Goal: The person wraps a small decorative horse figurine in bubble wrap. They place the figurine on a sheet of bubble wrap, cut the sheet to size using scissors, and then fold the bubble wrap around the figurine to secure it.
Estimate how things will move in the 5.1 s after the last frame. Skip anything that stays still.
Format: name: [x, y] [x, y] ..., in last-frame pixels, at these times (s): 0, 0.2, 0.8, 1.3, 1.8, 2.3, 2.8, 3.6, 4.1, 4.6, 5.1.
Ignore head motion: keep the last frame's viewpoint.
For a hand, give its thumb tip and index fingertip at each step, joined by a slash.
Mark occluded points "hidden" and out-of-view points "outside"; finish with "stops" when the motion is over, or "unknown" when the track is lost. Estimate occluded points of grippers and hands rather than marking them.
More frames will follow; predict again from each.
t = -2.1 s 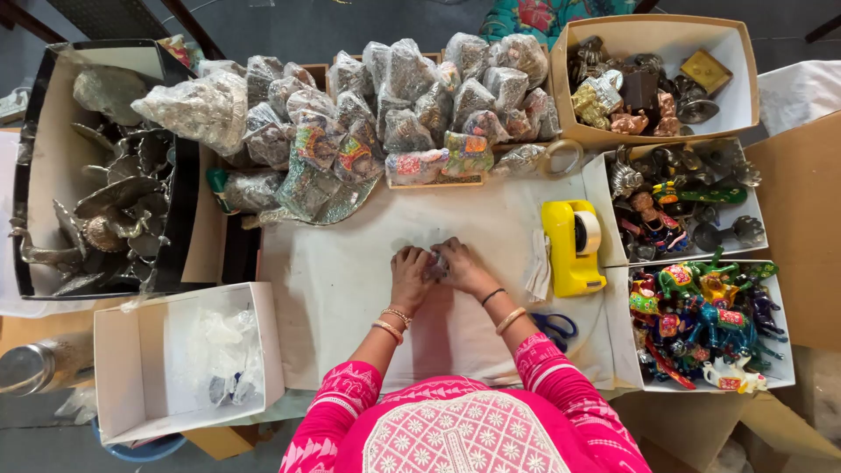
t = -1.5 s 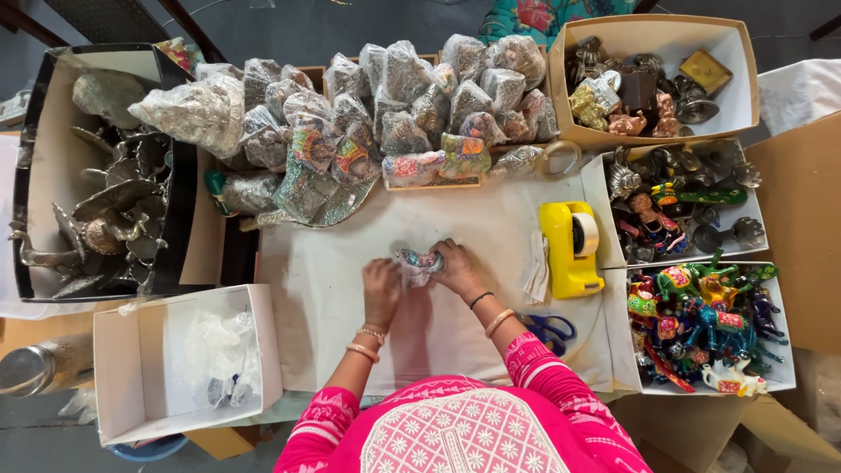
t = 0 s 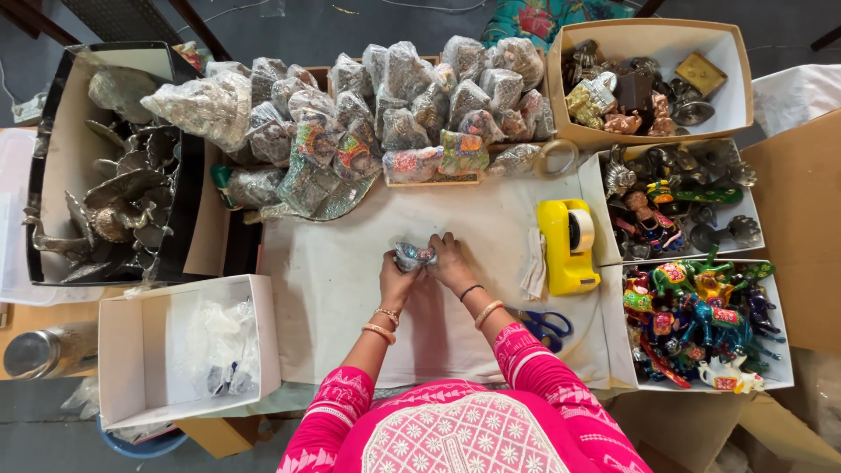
small painted figurine in bubble wrap: [414, 256] [414, 255] [418, 256] [416, 256] [424, 255] [429, 261] [394, 276] [405, 274] [443, 231] [504, 183] [560, 122]
left hand: [422, 262]/[400, 252] [422, 264]/[400, 253] [423, 263]/[396, 256] [426, 267]/[404, 255] [427, 263]/[404, 249] [421, 280]/[412, 260] [410, 283]/[387, 269] [399, 280]/[403, 262] [440, 240]/[440, 220] [492, 199]/[493, 177] [534, 137]/[544, 113]
right hand: [428, 266]/[430, 245] [429, 266]/[430, 245] [428, 269]/[429, 245] [429, 265]/[431, 245] [436, 274]/[433, 247] [441, 274]/[445, 253] [419, 289]/[405, 282] [475, 320]/[473, 300] [479, 320]/[476, 301] [478, 316]/[477, 299] [478, 313]/[477, 296]

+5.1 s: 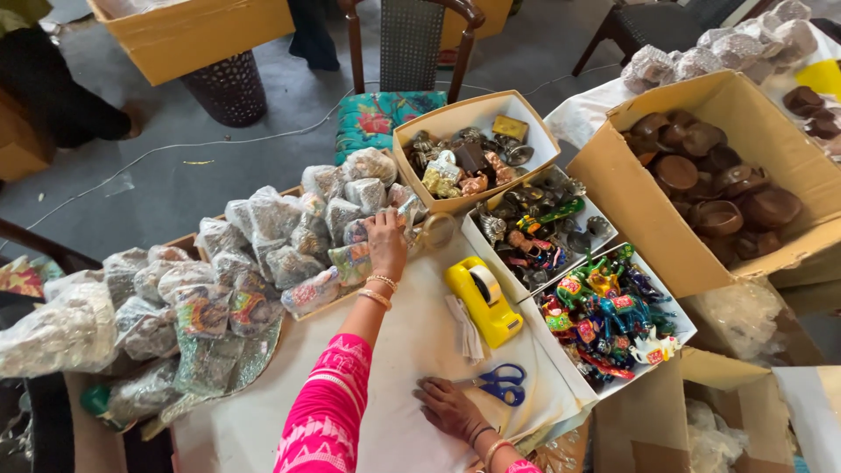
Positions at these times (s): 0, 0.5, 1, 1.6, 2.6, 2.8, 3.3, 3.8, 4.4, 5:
small teal animal figurine with red saddle: hidden hidden hidden hidden hidden hidden hidden hidden [622, 296] [618, 340]
left hand: [397, 231]/[394, 210] [401, 219]/[398, 212] [399, 226]/[385, 205] [406, 382]/[400, 356] [358, 445]/[343, 412] [361, 444]/[346, 411] outside/[350, 445] outside/[349, 453] [372, 466]/[355, 434] [374, 466]/[353, 432]
right hand: [424, 409]/[415, 392] [425, 406]/[416, 390] [427, 406]/[418, 389] [427, 408]/[421, 394] [448, 373]/[449, 355] [449, 371]/[450, 352] [477, 385]/[474, 367] [648, 340]/[654, 332] [614, 311]/[640, 281] [604, 351]/[640, 332]

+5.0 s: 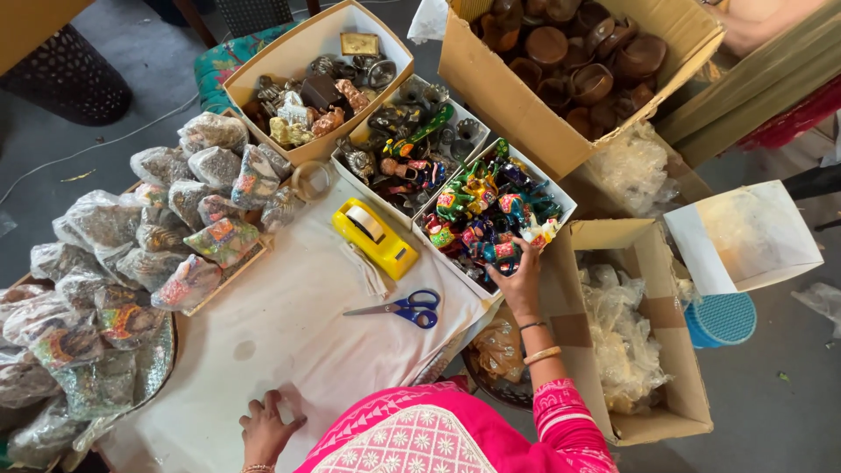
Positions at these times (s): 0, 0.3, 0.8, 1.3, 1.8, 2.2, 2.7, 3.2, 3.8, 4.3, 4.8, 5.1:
teal horse figurine: [511, 208] [511, 208] [520, 209] [554, 206] [565, 204] [524, 207] [535, 204] [541, 201] [542, 183] [401, 274] [301, 357] [291, 366]
small teal animal figurine with red saddle: [502, 251] [490, 255] [495, 273] stops
left hand: [305, 420]/[279, 396] [305, 421]/[280, 396] [306, 421]/[279, 397] [306, 423]/[279, 398] [305, 423]/[278, 398] [306, 423]/[279, 398] [303, 423]/[276, 399] [304, 424]/[276, 399] [304, 424]/[277, 399] [343, 383]/[326, 365] [308, 371]/[295, 352] [296, 381]/[283, 360]
right hand: [489, 265]/[515, 239] [478, 259]/[502, 242] [515, 212]/[534, 195] [539, 201]/[553, 190] [561, 200]/[580, 195] [512, 205]/[530, 199] [534, 202]/[543, 191] [565, 194]/[563, 187] [573, 171]/[578, 165] [420, 250]/[425, 244] [348, 295]/[345, 286] [358, 277]/[352, 272]

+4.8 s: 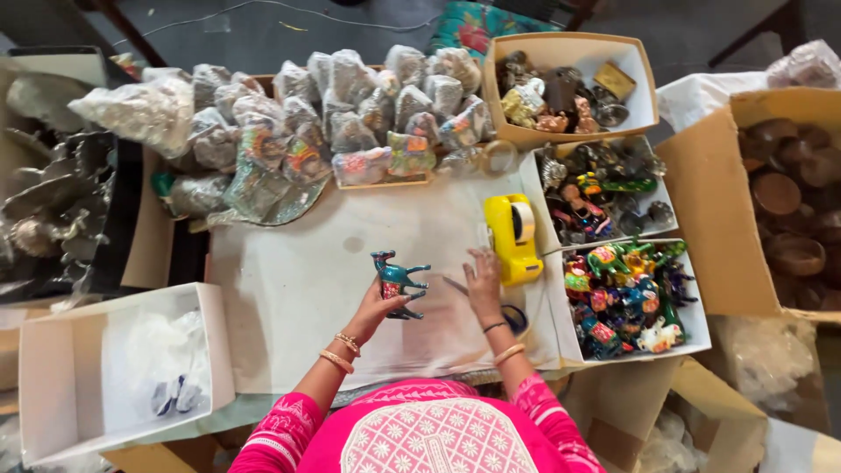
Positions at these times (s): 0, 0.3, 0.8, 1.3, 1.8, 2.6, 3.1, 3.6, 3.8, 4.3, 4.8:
teal horse figurine: [396, 282] [386, 285] [386, 301] [395, 289] [402, 289] [397, 271] [383, 263] [383, 264] [387, 261] [396, 261] [399, 234]
small white cloth: [484, 240] [476, 253] [368, 276] [434, 269] [437, 260] [446, 286] [407, 278] [406, 298] [429, 285] [435, 299] [452, 282]
left hand: [405, 297]/[400, 276] [394, 298]/[390, 275] [397, 301]/[396, 293] [401, 306]/[398, 285] [407, 307]/[404, 282] [402, 275]/[400, 267] [392, 265]/[385, 259] [375, 259]/[379, 257] [381, 257]/[387, 251] [398, 262]/[398, 252] [395, 244]/[389, 224]
right hand: [466, 260]/[468, 252] [475, 252]/[472, 245] [377, 296]/[364, 277] [443, 287]/[444, 287] [452, 233]/[440, 244] [460, 273]/[449, 276] [413, 299]/[405, 285] [410, 322]/[395, 310] [439, 291]/[441, 282] [441, 307]/[433, 300] [455, 284]/[454, 265]

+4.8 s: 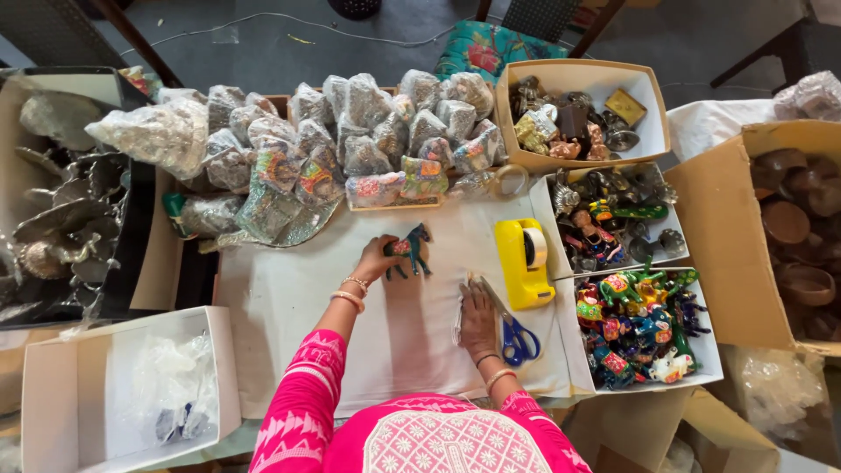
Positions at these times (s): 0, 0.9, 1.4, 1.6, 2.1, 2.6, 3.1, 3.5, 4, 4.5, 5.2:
small white cloth: [464, 305] [397, 347] stops
clear bubble wrap sheet: hidden hidden [180, 373] [180, 373] [180, 373] [180, 373] [165, 400] [180, 391] [204, 377] [241, 366] [389, 284]
crumpled bunch of bubble wrap: [177, 372] [177, 372] [171, 357] [137, 358] [108, 394] [105, 384] [90, 391] [72, 416] [61, 436] [83, 412] [18, 450]
left hand: [402, 259]/[396, 238] [279, 410]/[274, 394] [154, 363]/[146, 363] [98, 365]/[96, 370] [144, 377]/[126, 363] [190, 383]/[166, 367] [147, 408]/[139, 397] [213, 397]/[211, 379] [169, 421]/[125, 404] [203, 376]/[176, 349] [207, 381]/[176, 360]
right hand: [463, 303]/[462, 284] [458, 296]/[456, 280] [458, 296]/[453, 280] [457, 296]/[452, 280] [457, 294]/[452, 279] [457, 295]/[450, 282] [407, 297]/[404, 285] [210, 400]/[188, 359] [251, 334]/[242, 331] [276, 337]/[264, 333] [426, 282]/[419, 270]

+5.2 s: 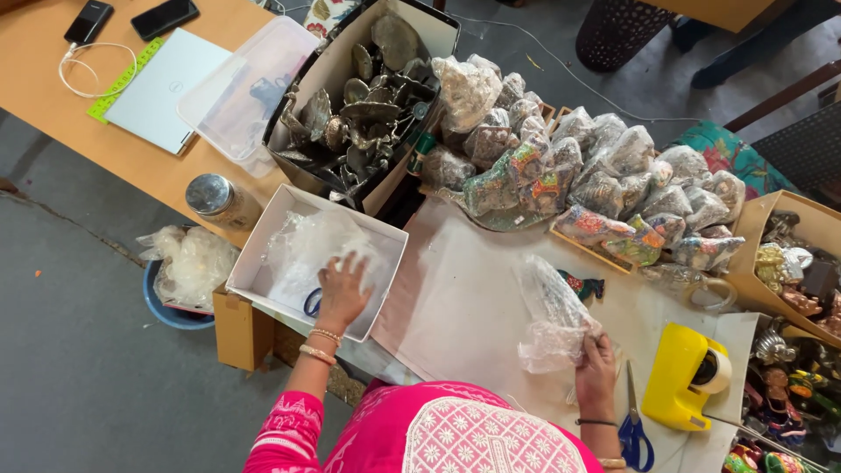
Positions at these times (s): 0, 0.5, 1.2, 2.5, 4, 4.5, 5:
clear bubble wrap sheet: [552, 315] [525, 317] [525, 319] [527, 323] [555, 342] [562, 349] [548, 340]
dark blue-handled scissors: [314, 302] [329, 298] [316, 270] [312, 238] [354, 251] stops
left hand: [371, 286]/[366, 254] [327, 302]/[319, 279] [312, 263]/[310, 263] [299, 224]/[297, 214] [516, 339]/[517, 326] [502, 352]/[515, 300] [511, 357]/[527, 308]
right hand: [586, 336]/[585, 323] [548, 341]/[544, 330] [546, 344]/[543, 330] [547, 353]/[545, 340] [610, 364]/[614, 357] [611, 392]/[618, 383] [557, 376]/[575, 351]

